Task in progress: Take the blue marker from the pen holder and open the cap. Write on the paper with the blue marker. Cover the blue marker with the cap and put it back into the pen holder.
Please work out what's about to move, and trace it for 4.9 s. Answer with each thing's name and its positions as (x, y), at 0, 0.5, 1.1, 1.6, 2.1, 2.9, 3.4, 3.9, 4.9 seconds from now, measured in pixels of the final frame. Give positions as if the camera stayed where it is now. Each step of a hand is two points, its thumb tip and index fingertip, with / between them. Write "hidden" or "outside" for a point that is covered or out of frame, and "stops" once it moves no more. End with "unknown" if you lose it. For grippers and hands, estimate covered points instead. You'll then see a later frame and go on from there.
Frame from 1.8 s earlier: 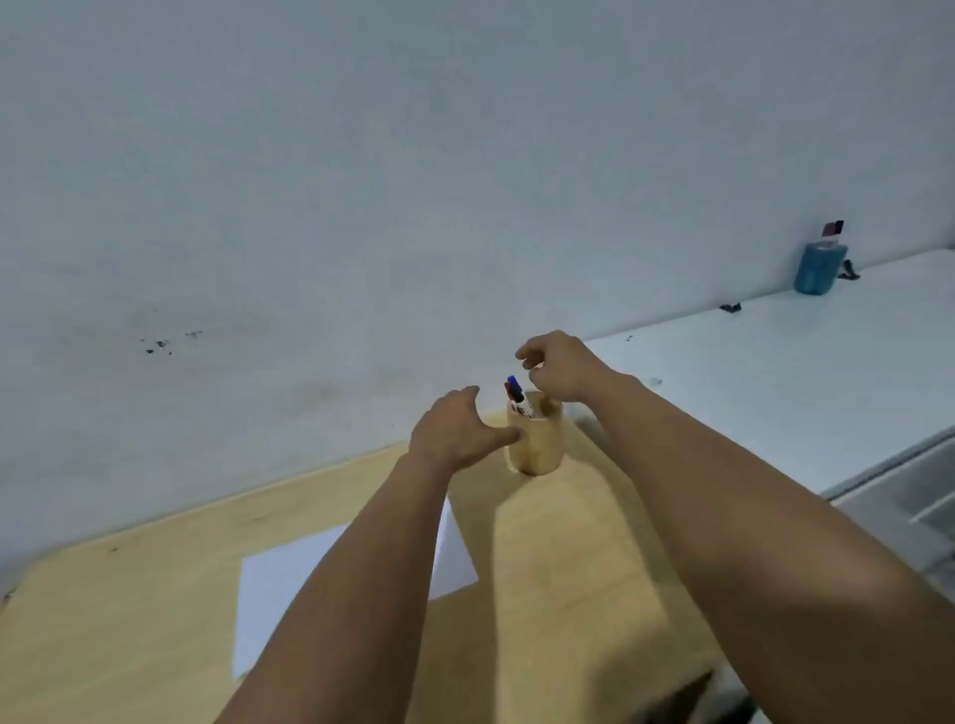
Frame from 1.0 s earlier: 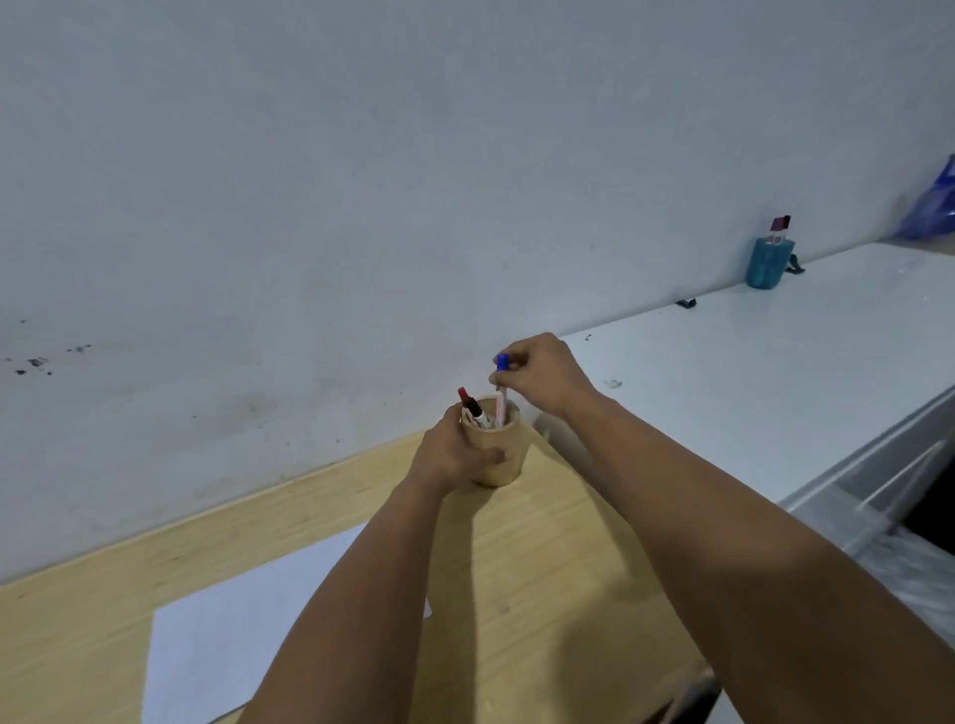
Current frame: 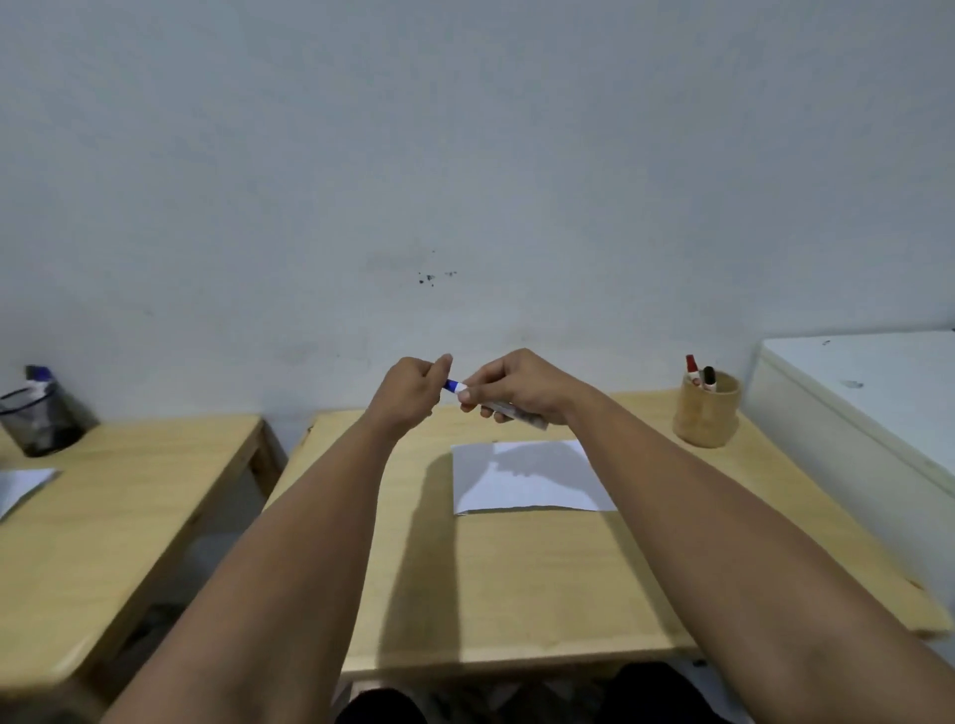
blue marker with white barrel: (500, 406) (547, 402) (535, 379) (490, 431) (483, 438) (512, 379) (497, 400) (519, 385) (727, 350)
blue marker cap: (451, 385) hidden hidden (404, 451) (404, 451) (404, 451) (407, 427) (477, 372) (731, 315)
left hand: (444, 356)/(434, 396) (415, 423)/(398, 441) (456, 472)/(451, 449) (467, 496)/(457, 460) (464, 496)/(445, 459) (465, 493)/(445, 469) (404, 430)/(413, 435) (471, 370)/(476, 370) (706, 405)/(667, 354)
right hand: (464, 399)/(464, 402) (527, 390)/(526, 394) (527, 365)/(513, 354) (461, 418)/(464, 441) (461, 435)/(464, 453) (489, 361)/(490, 377) (508, 410)/(505, 401) (529, 391)/(530, 383) (720, 358)/(723, 344)

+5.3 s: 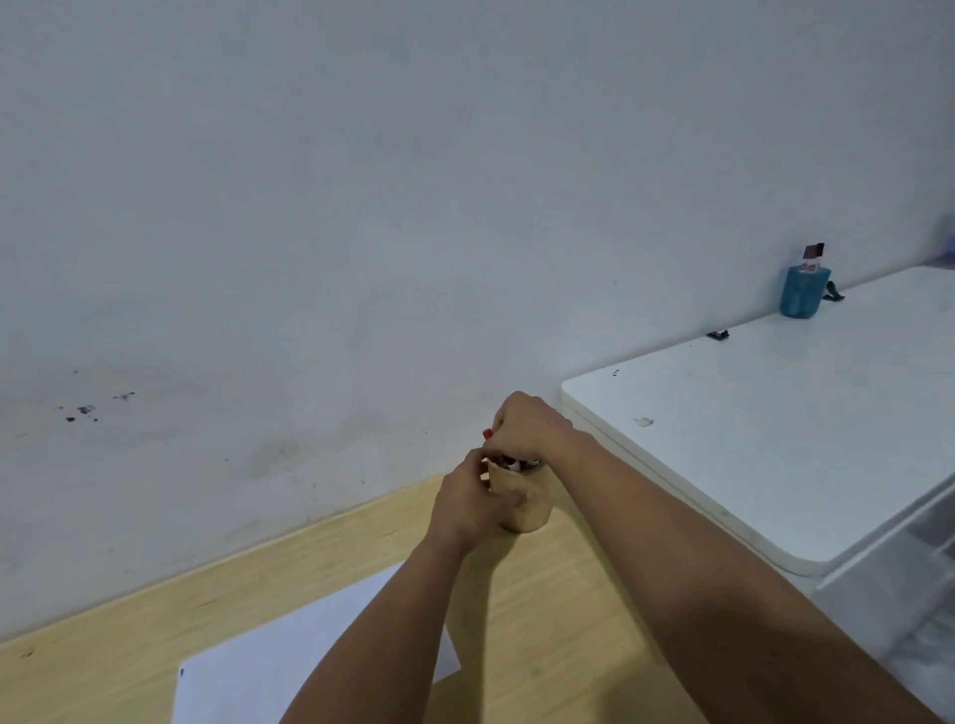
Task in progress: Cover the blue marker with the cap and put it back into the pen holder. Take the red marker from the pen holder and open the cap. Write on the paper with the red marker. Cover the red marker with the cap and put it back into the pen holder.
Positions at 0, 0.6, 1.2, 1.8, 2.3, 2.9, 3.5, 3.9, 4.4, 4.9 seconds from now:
blue marker with white barrel: (524, 436) (529, 463) stops
blue marker cap: (521, 408) (533, 453) stops
red marker with white barrel: (497, 422) (502, 353) (212, 594) (271, 516) (250, 570) (228, 638) (218, 642) (229, 561) (226, 586) (255, 545)
red marker cap: (488, 433) (480, 283) (127, 573) (87, 659) (57, 723) (57, 723) (57, 723) (57, 723) (96, 653) (187, 544)
left hand: (534, 497)/(503, 456) (449, 431)/(428, 398) (101, 529)/(108, 610) (104, 682)/(84, 688) outside/(172, 714) outside/(156, 701) outside/(161, 709) outside/(143, 714) (99, 644)/(111, 643) (192, 519)/(207, 524)
right hand: (490, 446)/(503, 448) (478, 289)/(471, 295) (148, 592)/(161, 588) (264, 523)/(241, 506) (202, 562)/(213, 594) (193, 644)/(211, 670) (185, 657)/(203, 679) (215, 525)/(207, 551) (255, 586)/(252, 571) (281, 537)/(280, 525)

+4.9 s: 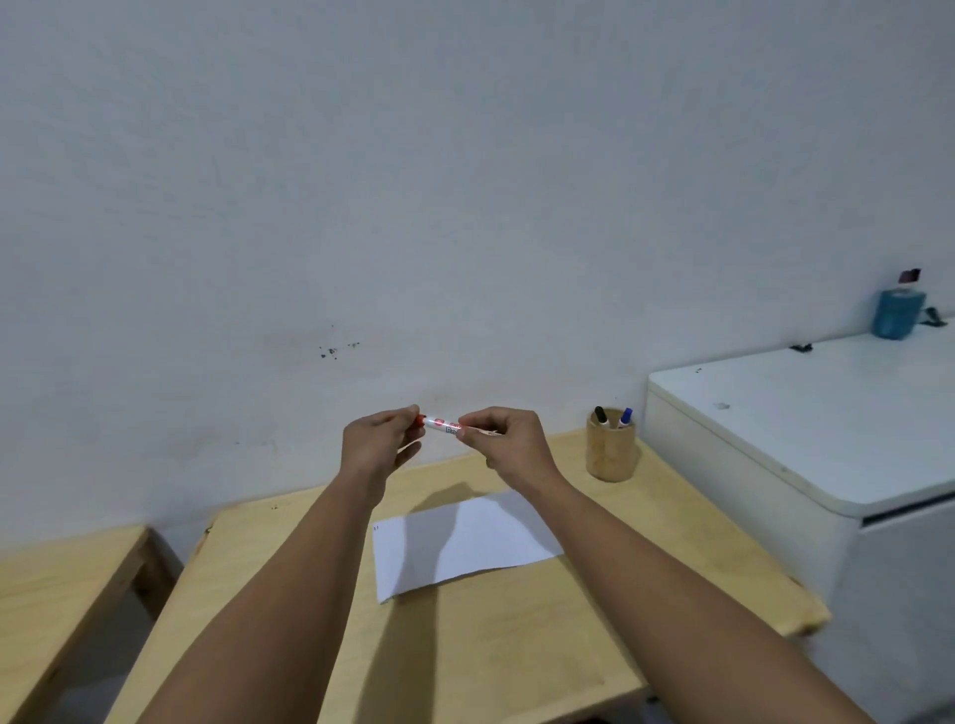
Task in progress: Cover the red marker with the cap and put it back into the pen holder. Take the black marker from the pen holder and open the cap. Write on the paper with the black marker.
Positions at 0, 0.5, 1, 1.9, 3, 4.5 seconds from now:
red marker with white barrel: (455, 428) (559, 379) (614, 390) hidden (609, 426) (609, 426)
red marker cap: (419, 421) (542, 360) (618, 359) hidden (612, 417) (612, 417)
black marker with white barrel: (606, 425) (606, 425) (606, 425) (608, 417) (401, 476) (413, 505)
black marker cap: (600, 415) (600, 415) (600, 415) (603, 402) (360, 458) (324, 532)
left hand: (415, 412)/(419, 419) (536, 351)/(528, 351) (621, 450)/(578, 403) (625, 446)/(602, 416) (359, 426)/(351, 483) (392, 568)/(369, 553)
right hand: (462, 432)/(461, 426) (565, 393)/(558, 379) (612, 392)/(615, 381) (595, 404)/(599, 406) (377, 470)/(378, 477) (390, 508)/(397, 525)

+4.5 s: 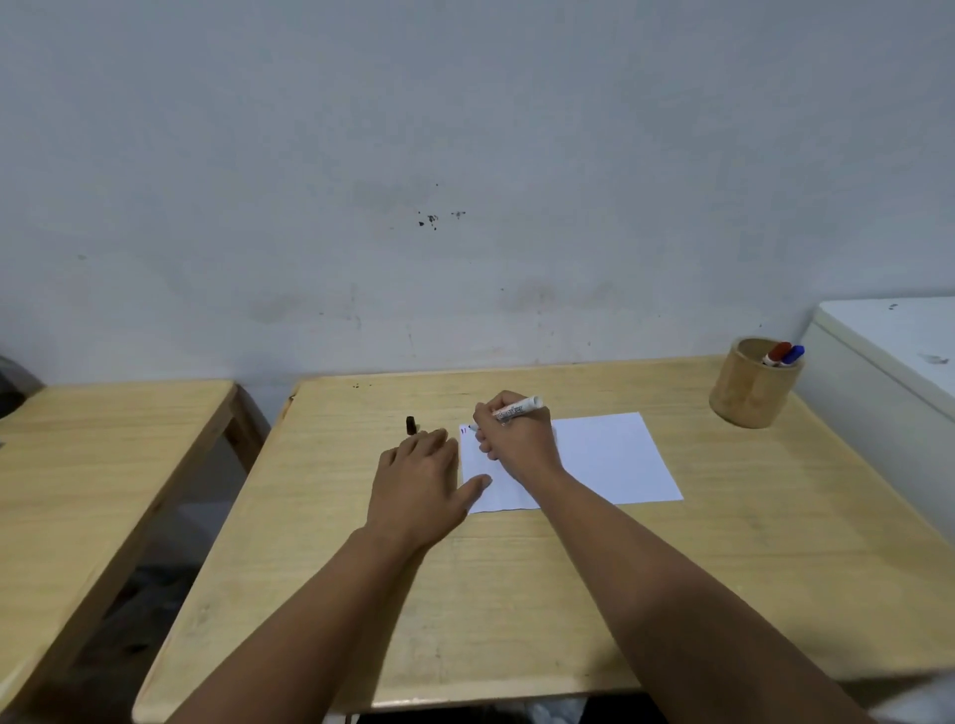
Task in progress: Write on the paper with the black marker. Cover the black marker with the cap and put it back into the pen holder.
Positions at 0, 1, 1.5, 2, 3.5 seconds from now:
black marker with white barrel: (507, 413) (518, 399) (541, 353) (570, 365) hidden
black marker cap: (410, 425) (410, 425) (408, 419) (509, 347) hidden
left hand: (481, 477)/(454, 454) (480, 486)/(448, 434) (412, 421)/(413, 418) (507, 333)/(508, 346) (776, 393)/(740, 347)
right hand: (482, 412)/(487, 431) (481, 386)/(490, 406) (543, 344)/(543, 348) (579, 375)/(573, 360) (763, 341)/(765, 326)

